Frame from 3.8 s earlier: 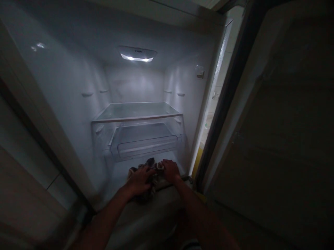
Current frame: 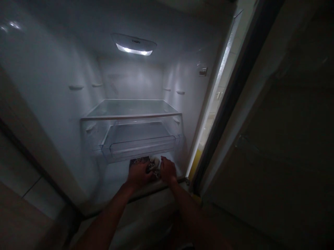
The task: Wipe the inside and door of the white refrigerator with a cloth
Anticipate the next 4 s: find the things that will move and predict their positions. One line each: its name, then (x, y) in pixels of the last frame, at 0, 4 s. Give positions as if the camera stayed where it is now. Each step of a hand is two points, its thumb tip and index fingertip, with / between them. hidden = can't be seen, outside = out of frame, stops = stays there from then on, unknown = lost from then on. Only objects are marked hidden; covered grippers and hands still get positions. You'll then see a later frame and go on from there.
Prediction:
brown and white patterned cloth: (149, 167) (94, 238)
clear plastic fridge drawer: (140, 142) (149, 186)
left hand: (150, 172)/(149, 164) (87, 229)/(84, 211)
right hand: (162, 163)/(160, 157) (155, 207)/(158, 201)

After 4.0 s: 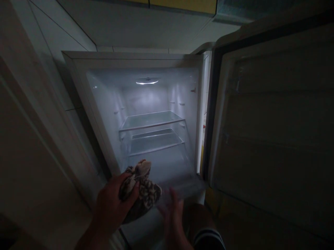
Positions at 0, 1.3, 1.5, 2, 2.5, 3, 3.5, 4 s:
brown and white patterned cloth: (140, 190) (158, 177) (147, 171) (178, 166) (147, 166) (168, 158) hidden hidden
clear plastic fridge drawer: (166, 178) (161, 182) (160, 181) (158, 174) (159, 181) (157, 175) (159, 173) (155, 172)
left hand: (137, 183)/(132, 179) (159, 185)/(166, 174) (151, 174)/(153, 166) (175, 176)/(181, 172) (150, 167)/(153, 159) (171, 160)/(173, 156) unknown
right hand: (172, 189)/(175, 190) (173, 183)/(172, 189) (177, 192)/(188, 179) (165, 184)/(164, 179) (161, 191)/(165, 184) (158, 186)/(162, 181) (160, 185)/(165, 176) (158, 184)/(165, 178)

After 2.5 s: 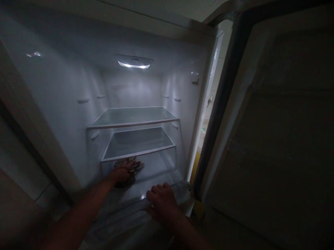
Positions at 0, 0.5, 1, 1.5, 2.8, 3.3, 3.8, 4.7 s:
brown and white patterned cloth: (128, 170) (155, 162) hidden hidden (155, 162) (143, 168) (125, 178) (147, 163)
clear plastic fridge drawer: (141, 191) (139, 183) (142, 179) (137, 179) (135, 179) (140, 174) (140, 177) (141, 186)
left hand: (132, 172)/(136, 162) (158, 164)/(161, 158) unknown
right hand: (142, 208)/(148, 198) (139, 201)/(144, 193) (141, 199)/(148, 186) (139, 197)/(148, 188) (139, 195)/(146, 185) (139, 195)/(145, 180) unknown

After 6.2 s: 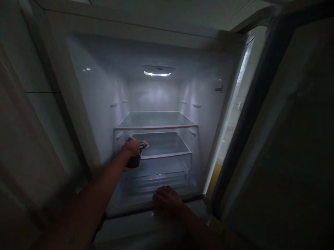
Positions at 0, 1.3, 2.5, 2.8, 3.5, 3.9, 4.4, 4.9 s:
brown and white patterned cloth: (136, 152) (130, 141) (133, 143) (155, 142) (158, 148) (134, 141) (171, 140) (161, 154)
left hand: (140, 151)/(141, 146) (149, 138)/(147, 137) (148, 141)/(146, 137) (167, 141)/(165, 138) (166, 149)/(164, 144) (151, 138)/(145, 136) (185, 140)/(180, 136) (170, 153)/(170, 147)

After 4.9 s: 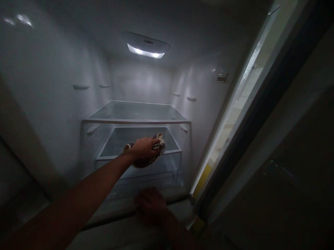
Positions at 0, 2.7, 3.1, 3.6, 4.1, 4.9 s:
brown and white patterned cloth: (148, 151) hidden (177, 135) (175, 149) (157, 140) (180, 141)
right hand: (136, 210)/(136, 199) (134, 213)/(138, 204) (134, 210)/(138, 202) (134, 211)/(137, 201) (140, 242)/(138, 204) (140, 240)/(138, 203)

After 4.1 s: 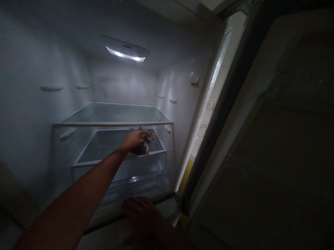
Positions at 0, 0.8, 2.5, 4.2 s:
brown and white patterned cloth: (142, 142) (164, 142) (139, 151) (125, 151)
left hand: (145, 140)/(147, 136) (166, 135)/(165, 130) (148, 139)/(149, 137) (138, 145)/(134, 144)

